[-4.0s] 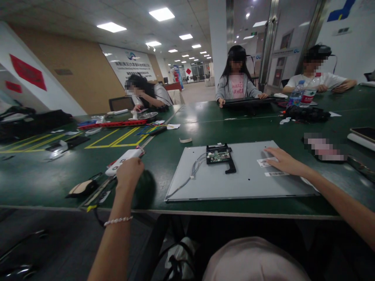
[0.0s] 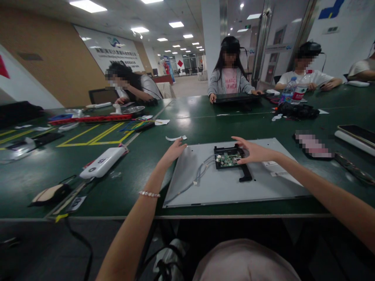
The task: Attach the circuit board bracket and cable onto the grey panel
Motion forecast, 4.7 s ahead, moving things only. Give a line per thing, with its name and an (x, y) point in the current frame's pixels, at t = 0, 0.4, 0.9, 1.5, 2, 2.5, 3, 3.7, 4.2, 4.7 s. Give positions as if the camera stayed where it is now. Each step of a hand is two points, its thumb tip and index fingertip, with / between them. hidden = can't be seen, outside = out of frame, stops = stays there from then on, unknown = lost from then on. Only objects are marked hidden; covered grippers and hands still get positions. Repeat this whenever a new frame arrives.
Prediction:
short white tape strip: (184, 137) (184, 137) (184, 137) (183, 137) hidden hidden hidden (223, 146) stops
left hand: (187, 145)/(185, 139) (188, 146)/(187, 140) (190, 147)/(191, 140) (180, 141)/(183, 135) (184, 136)/(183, 138) (222, 144)/(222, 145) (222, 150)/(223, 151) (215, 148)/(223, 142) (182, 140)/(177, 133) (174, 140)/(174, 139)
right hand: (239, 163)/(232, 137) (244, 166)/(238, 139) (246, 167)/(238, 141) (245, 167)/(238, 141) (245, 167)/(238, 141) (244, 167)/(239, 140) (244, 163)/(239, 139) (248, 150)/(242, 143) stops

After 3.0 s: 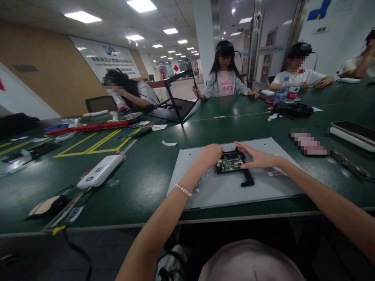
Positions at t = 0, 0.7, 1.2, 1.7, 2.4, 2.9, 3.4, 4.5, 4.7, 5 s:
grey cable: (195, 183) (195, 183) (195, 183) (195, 183) (195, 183) (208, 163) stops
long white tape strip: (169, 144) (169, 144) hidden hidden hidden hidden hidden (207, 169) stops
left hand: (220, 152)/(220, 154) (212, 151)/(220, 145) (180, 144)/(175, 138) (172, 145)/(172, 144) (199, 150)/(200, 151) (207, 169)/(206, 169) (206, 163)/(202, 166) (208, 170)/(203, 169) (207, 171)/(203, 170) (204, 169)/(203, 170)
right hand: (242, 165)/(236, 141) (245, 152)/(240, 145) stops

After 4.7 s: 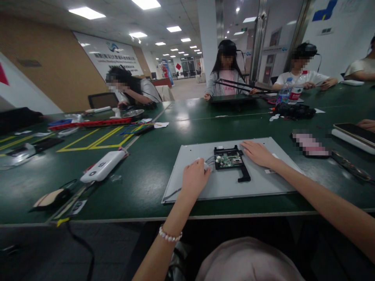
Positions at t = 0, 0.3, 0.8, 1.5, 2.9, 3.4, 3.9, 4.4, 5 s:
grey metal panel: (230, 167) (230, 167) (230, 167) (230, 167) (230, 167) (230, 167) (230, 167) (226, 166) (219, 167)
long white tape strip: (208, 167) (207, 166) (207, 165) (206, 165) (207, 167) (202, 162) stops
left hand: (208, 168)/(204, 168) (205, 166)/(204, 168) (202, 165)/(204, 166) (201, 167)/(204, 168) (206, 169)/(205, 168) (198, 161)/(199, 157) (202, 181)/(192, 167) (195, 180)/(187, 166) (193, 183)/(193, 177)
right hand: (245, 150)/(241, 144) (245, 150)/(241, 144) (245, 150)/(241, 144) (245, 150)/(241, 145) (245, 151)/(241, 145) (252, 146)/(249, 138) (271, 143)/(271, 139) (265, 144)/(263, 140) (260, 146)/(257, 144)

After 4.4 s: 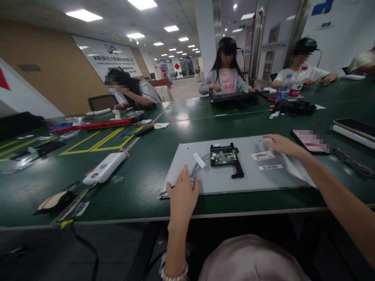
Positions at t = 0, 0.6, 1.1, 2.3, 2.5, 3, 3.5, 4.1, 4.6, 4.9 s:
grey metal panel: (226, 165) (219, 166) (213, 166) (195, 166) (191, 167) (184, 167) (178, 167) stops
left hand: (196, 180)/(187, 166) (194, 182)/(194, 176) (193, 183)/(193, 178) (193, 183)/(191, 175) (193, 183)/(189, 174) (192, 183)/(187, 174) (175, 156)/(173, 149) (174, 148)/(173, 146) stops
right hand: (265, 142)/(263, 138) (261, 144)/(257, 142) (254, 154)/(249, 149) (228, 170)/(223, 155) unknown

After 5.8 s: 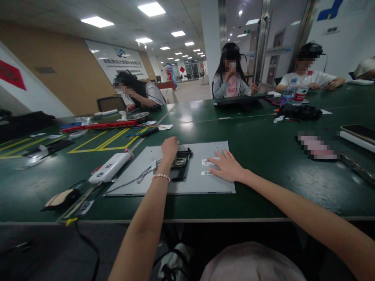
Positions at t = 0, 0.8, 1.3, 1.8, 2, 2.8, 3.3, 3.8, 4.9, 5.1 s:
grey metal panel: (181, 167) (181, 167) (181, 167) (181, 167) (181, 167) (181, 167) (181, 169) (183, 168) (191, 168) (196, 168)
black circuit board bracket: (179, 162) (179, 162) (179, 162) (179, 162) (179, 162) (168, 160) (159, 160) stops
long white tape strip: (154, 165) (152, 166) (150, 166) (160, 142) (167, 145) stops
short white tape strip: hidden (170, 142) (177, 143) stops
left hand: (175, 142)/(177, 140) (168, 144)/(172, 141) (155, 161)/(153, 160) (155, 141)/(156, 141) (164, 143)/(163, 143) (182, 156)/(178, 151) (174, 155)/(170, 152) (150, 146)/(141, 147) (145, 154)/(142, 158) (143, 154)/(139, 156)
right hand: (209, 170)/(209, 159) (209, 170)/(208, 159) (209, 171)/(208, 160) (209, 171)/(208, 160) (209, 170)/(208, 159) (209, 171)/(208, 160) (210, 171)/(208, 160) (212, 171)/(210, 160) (241, 137)/(243, 136) (243, 136)/(244, 136)

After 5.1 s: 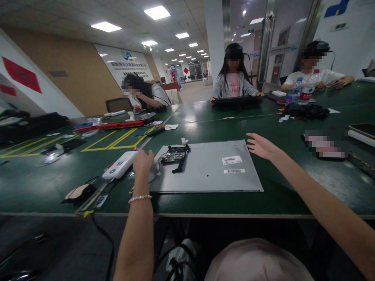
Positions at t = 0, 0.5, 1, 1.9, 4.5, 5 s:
grey metal panel: (202, 165) (212, 165) (224, 164) (237, 163) (244, 164) (244, 164)
left hand: (152, 151)/(148, 154) (156, 151)/(155, 152) (164, 149)/(167, 152) (176, 149)/(178, 147) (177, 167)/(189, 158) unknown
right hand: (248, 134)/(249, 134) (257, 130)/(258, 130) (275, 123)/(274, 127) (285, 120)/(284, 121) unknown

